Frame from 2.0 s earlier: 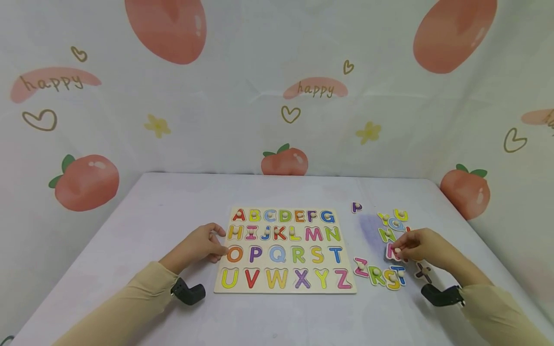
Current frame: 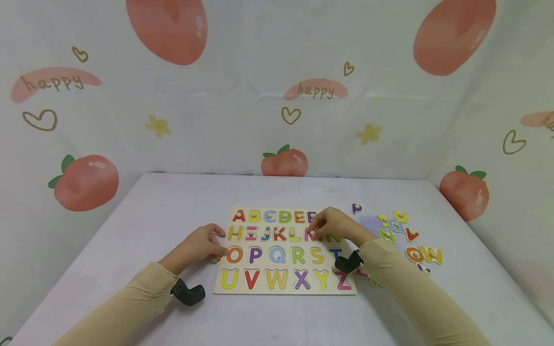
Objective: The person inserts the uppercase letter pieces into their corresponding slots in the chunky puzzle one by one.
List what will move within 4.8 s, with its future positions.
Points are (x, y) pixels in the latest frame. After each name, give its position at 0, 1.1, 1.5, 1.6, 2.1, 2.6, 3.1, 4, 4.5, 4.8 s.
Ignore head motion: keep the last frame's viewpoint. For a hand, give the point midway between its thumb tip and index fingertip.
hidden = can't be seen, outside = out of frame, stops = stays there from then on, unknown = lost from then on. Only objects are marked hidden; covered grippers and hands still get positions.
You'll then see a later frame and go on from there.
green letter N piece: (387, 235) (387, 235) (387, 235) (385, 237) (374, 228) (331, 234) stops
right hand: (308, 236) (369, 233) (386, 235) (386, 237) (371, 230) (331, 232) (328, 235) (346, 220) (378, 220) (393, 229)

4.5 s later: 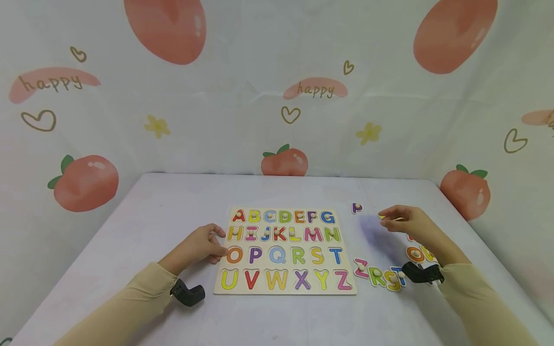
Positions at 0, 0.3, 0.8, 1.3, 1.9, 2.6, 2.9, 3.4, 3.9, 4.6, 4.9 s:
orange letter O piece: (415, 254) (415, 254) (415, 254) (415, 254) (395, 236) (293, 228) (262, 236) (235, 254) stops
right hand: (379, 220) (393, 229) (411, 250) (412, 256) (389, 240) (288, 230) (258, 239) (233, 252) (227, 257) (227, 257) (241, 248)

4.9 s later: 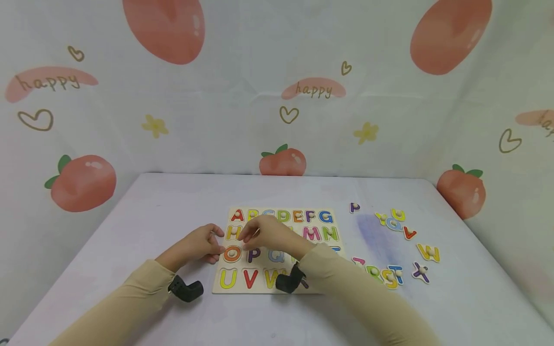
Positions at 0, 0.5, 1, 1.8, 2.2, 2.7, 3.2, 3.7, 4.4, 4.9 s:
purple letter P piece: (354, 208) (354, 208) (354, 208) (354, 208) (354, 207) (352, 208) (321, 211) (271, 240) (252, 253) (252, 254)
right hand: (240, 247) (311, 236) (368, 239) (358, 208) (352, 205) (350, 207) (318, 212) (268, 240) (249, 252) (248, 255)

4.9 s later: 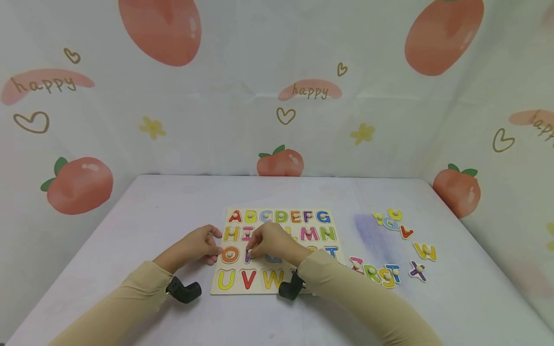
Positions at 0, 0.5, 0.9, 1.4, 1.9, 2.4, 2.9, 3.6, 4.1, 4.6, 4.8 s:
light blue letter Q piece: (390, 225) (390, 225) (390, 225) (390, 225) (390, 225) (390, 225) (389, 223) (381, 210) (333, 216) (291, 243) (280, 248)
right hand: (245, 256) (246, 255) (270, 229) (336, 219) (383, 208) (388, 220) (388, 225) (379, 212) (332, 219) (287, 244) (278, 250)

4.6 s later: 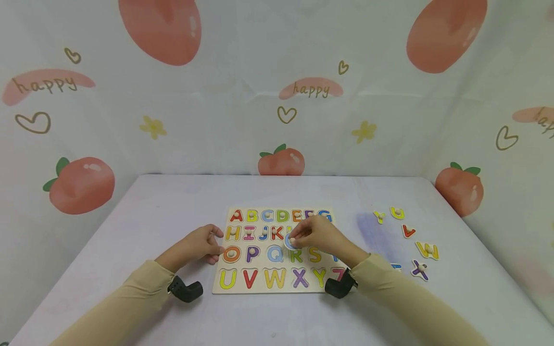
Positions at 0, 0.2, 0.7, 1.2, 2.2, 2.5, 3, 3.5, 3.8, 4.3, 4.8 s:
light blue letter Q piece: (293, 242) (282, 248) (274, 253) stops
green letter R piece: (374, 273) (374, 273) (374, 273) (374, 273) (374, 273) (374, 273) (374, 273) (374, 273) (374, 274) (373, 273) (349, 248)
right hand: (289, 244) (279, 249) (270, 254) (269, 256) (272, 252) (295, 231) (358, 217) (369, 263) (370, 272) (370, 274) (346, 249)

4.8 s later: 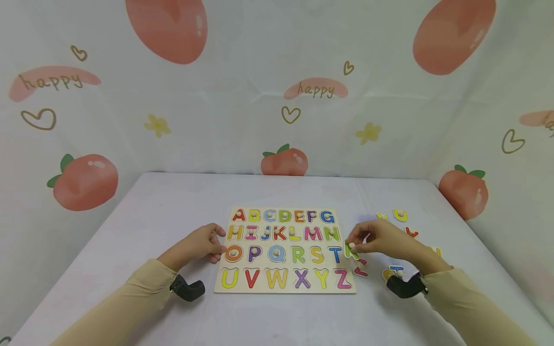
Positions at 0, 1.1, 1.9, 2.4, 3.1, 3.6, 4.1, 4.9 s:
green letter R piece: (351, 250) (297, 254) stops
yellow letter S piece: (388, 275) (388, 275) (388, 275) (388, 275) (388, 275) (391, 279) (387, 273) (330, 247)
right hand: (349, 251) (294, 256) (297, 250) (357, 227) (390, 276) (390, 282) (387, 275) (329, 251)

